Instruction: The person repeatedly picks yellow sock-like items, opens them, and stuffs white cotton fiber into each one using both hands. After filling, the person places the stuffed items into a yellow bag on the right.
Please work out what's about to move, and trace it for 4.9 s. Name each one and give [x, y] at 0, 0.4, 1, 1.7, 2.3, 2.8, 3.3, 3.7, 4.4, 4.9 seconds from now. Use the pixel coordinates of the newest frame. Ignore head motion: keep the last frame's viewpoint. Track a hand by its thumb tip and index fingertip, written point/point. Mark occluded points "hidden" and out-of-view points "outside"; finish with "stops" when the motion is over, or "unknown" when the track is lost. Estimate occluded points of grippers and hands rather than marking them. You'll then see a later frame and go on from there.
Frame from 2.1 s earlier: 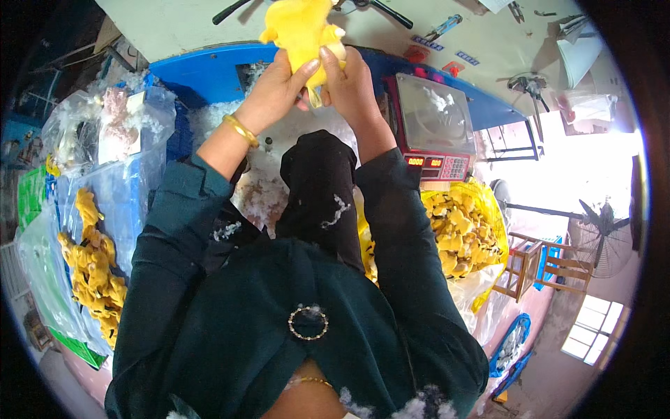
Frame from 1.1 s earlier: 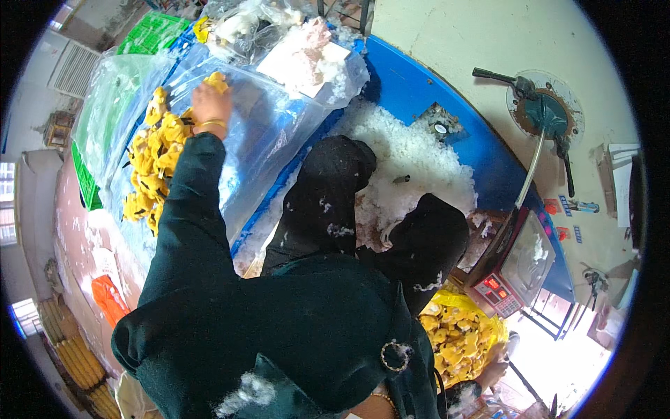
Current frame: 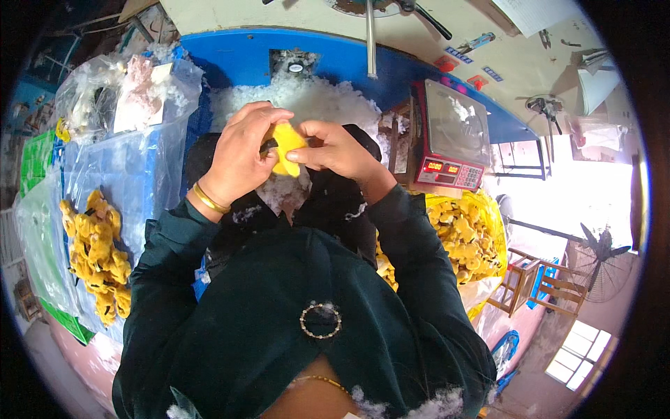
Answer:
yellow plush toy: [287, 148] [316, 164] [353, 158] [396, 74] [383, 64] [369, 64] [377, 91] [370, 68] [372, 61] [363, 79]
left hand: [270, 147]/[288, 116] [301, 158]/[309, 152] [322, 154]/[327, 145] [347, 75]/[353, 65] [359, 52]/[344, 52] [375, 30]/[359, 31] [373, 70]/[353, 70] [372, 69]/[347, 72] [373, 86]/[352, 71] [344, 115]/[334, 96]
right hand: [292, 156]/[290, 149] [321, 158]/[315, 148] [345, 157]/[341, 148] [389, 81]/[395, 78] [352, 79]/[371, 85] [365, 62]/[374, 76] [362, 95]/[375, 97] [394, 73]/[400, 65] [386, 28]/[376, 44] [372, 74]/[367, 84]

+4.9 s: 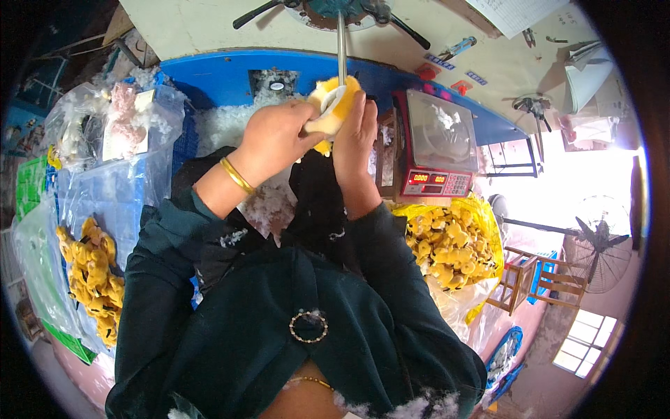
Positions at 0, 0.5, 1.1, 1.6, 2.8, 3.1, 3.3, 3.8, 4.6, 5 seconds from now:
yellow plush toy: [331, 109] [335, 91] [329, 71] [322, 91] [327, 75] [326, 90] [327, 86] [336, 83] [329, 104] [324, 122]
left hand: [321, 139]/[311, 120] [334, 91]/[330, 119] [325, 97]/[317, 98] [340, 110]/[344, 124] [310, 62]/[315, 72] [306, 83]/[312, 93] [324, 81]/[334, 89] [346, 66]/[357, 73] [340, 84]/[356, 99] [334, 99]/[349, 114]
right hand: [349, 94]/[345, 104] [350, 62]/[334, 63] [332, 52]/[329, 42] [336, 57]/[329, 60] [355, 47]/[344, 47] [355, 55]/[341, 57] [351, 47]/[336, 48] [320, 53]/[311, 56] [326, 66]/[319, 72] [331, 90]/[332, 84]

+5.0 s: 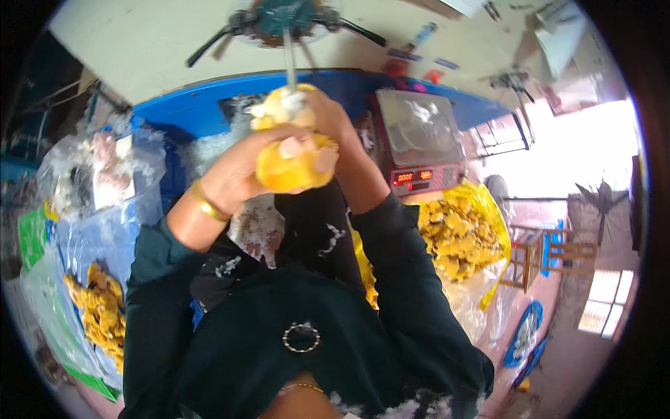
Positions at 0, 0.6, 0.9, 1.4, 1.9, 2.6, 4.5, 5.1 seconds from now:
yellow plush toy: [292, 141] [415, 133] [415, 133] [416, 153] hidden hidden hidden hidden
yellow plush toy: hidden hidden hidden hidden [95, 283] [149, 190] [308, 123] [300, 128]
left hand: [286, 124]/[306, 134] [253, 178]/[267, 188] [249, 199]/[260, 206] [247, 210]/[256, 218] [112, 274]/[105, 281] [143, 206]/[144, 199] [275, 108]/[282, 96] [303, 100]/[290, 108]
right hand: [287, 112]/[288, 105] [437, 149]/[436, 160] [431, 166]/[455, 149] [422, 169]/[422, 164] [436, 194]/[435, 193] [222, 198]/[215, 185] [320, 127]/[334, 125] [301, 147]/[313, 133]

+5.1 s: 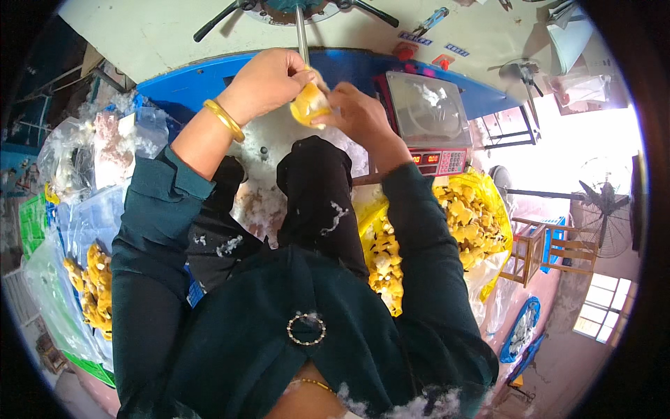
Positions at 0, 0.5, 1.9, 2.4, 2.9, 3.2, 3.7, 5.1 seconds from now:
yellow plush toy: [310, 103] [298, 110] [303, 82] [295, 106] [299, 84] [299, 76] [300, 85] [291, 82]
left hand: [313, 75]/[300, 83] [310, 55]/[297, 59] [311, 107]/[292, 87] [291, 140]/[276, 123] [302, 89]/[302, 118] [298, 105]/[291, 107] [312, 111]/[306, 125] [269, 86]/[275, 87]
right hand: [310, 122]/[323, 108] [298, 91]/[320, 101] [320, 33]/[319, 52] [307, 92]/[315, 96] [313, 56]/[299, 57] [299, 52]/[291, 47] [303, 51]/[300, 54] [320, 53]/[303, 54]

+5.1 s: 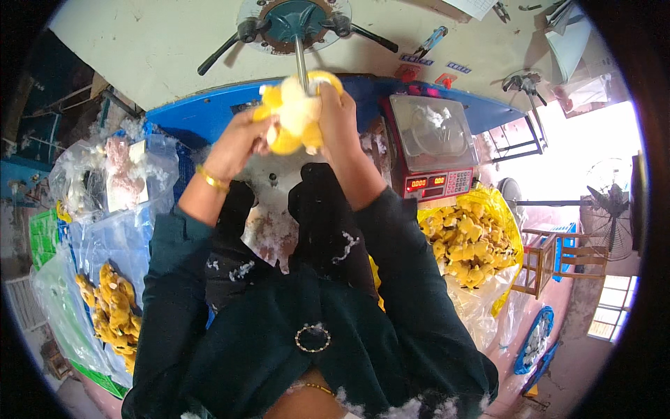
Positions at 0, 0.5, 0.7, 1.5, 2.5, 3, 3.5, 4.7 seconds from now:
yellow plush toy: [296, 113] [305, 100] [301, 125] [304, 122] [308, 134] [330, 159] [432, 135] hidden
left hand: [274, 119]/[281, 119] [304, 92]/[325, 95] [305, 120]/[323, 122] [298, 111]/[317, 111] [306, 115]/[322, 113] [276, 167]/[298, 172] [271, 196]/[282, 204] [153, 255]/[146, 257]
right hand: [323, 84]/[307, 85] [285, 83]/[281, 83] [289, 100]/[286, 97] [296, 85]/[285, 91] [292, 105]/[282, 103] [353, 133]/[353, 125] [433, 182]/[432, 189] [461, 212]/[463, 209]

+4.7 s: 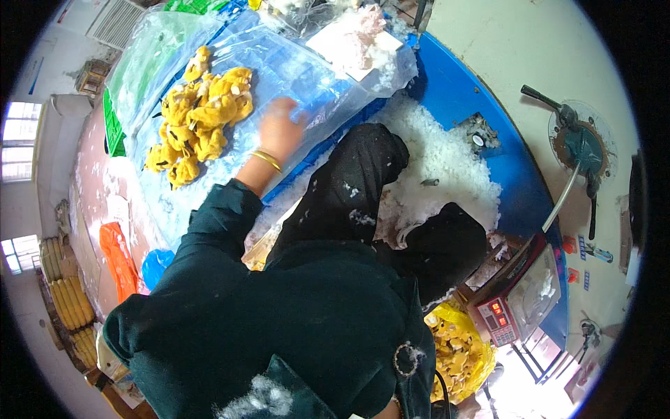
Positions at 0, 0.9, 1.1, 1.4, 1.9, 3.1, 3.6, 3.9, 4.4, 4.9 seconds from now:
yellow plush toy: hidden [403, 130] [448, 191] [434, 255] [473, 248] [516, 221] [521, 217] [508, 236] [521, 226] [529, 215]
left hand: [305, 116]/[296, 110] [375, 106]/[382, 104] [437, 164]/[444, 162] [457, 251]/[454, 241] [467, 249]/[475, 238] [549, 219]/[538, 206] [558, 195]/[553, 188] [542, 226]/[535, 218] [546, 231]/[535, 217] [550, 219]/[524, 204]
right hand: [481, 351]/[482, 351] [463, 200]/[468, 190] [461, 192]/[471, 182] [458, 255]/[452, 242] [486, 251]/[491, 242] [526, 223]/[529, 233] [543, 206]/[533, 224] [530, 228]/[529, 234] [540, 225]/[544, 218] [523, 216]/[528, 224]

